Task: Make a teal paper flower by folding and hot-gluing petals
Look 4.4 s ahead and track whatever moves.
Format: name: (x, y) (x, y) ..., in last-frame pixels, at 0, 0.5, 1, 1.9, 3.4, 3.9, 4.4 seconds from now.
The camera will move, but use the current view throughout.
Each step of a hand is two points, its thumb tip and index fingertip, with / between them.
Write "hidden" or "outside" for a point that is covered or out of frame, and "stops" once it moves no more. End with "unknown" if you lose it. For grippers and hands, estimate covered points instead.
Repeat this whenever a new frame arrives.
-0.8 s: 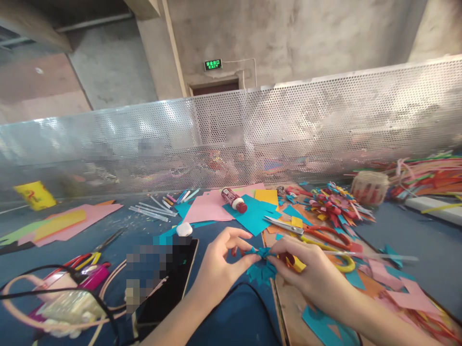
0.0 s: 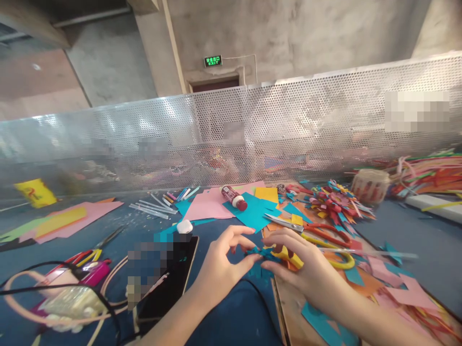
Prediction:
teal paper flower: (262, 259) (262, 254) (261, 260) (201, 208) (220, 242) (217, 221) (227, 221)
yellow hot glue gun: (291, 257) (291, 257) (294, 241) (297, 221) hidden (149, 234) (149, 234)
left hand: (257, 256)/(253, 234) (264, 265)/(255, 230) (263, 263)/(257, 227) (206, 218)/(186, 204) (213, 241)/(191, 220) (214, 227)/(201, 216) (219, 228)/(217, 220)
right hand: (265, 262)/(262, 246) (271, 249)/(269, 247) (277, 260)/(268, 252) (314, 242)/(338, 261) unknown

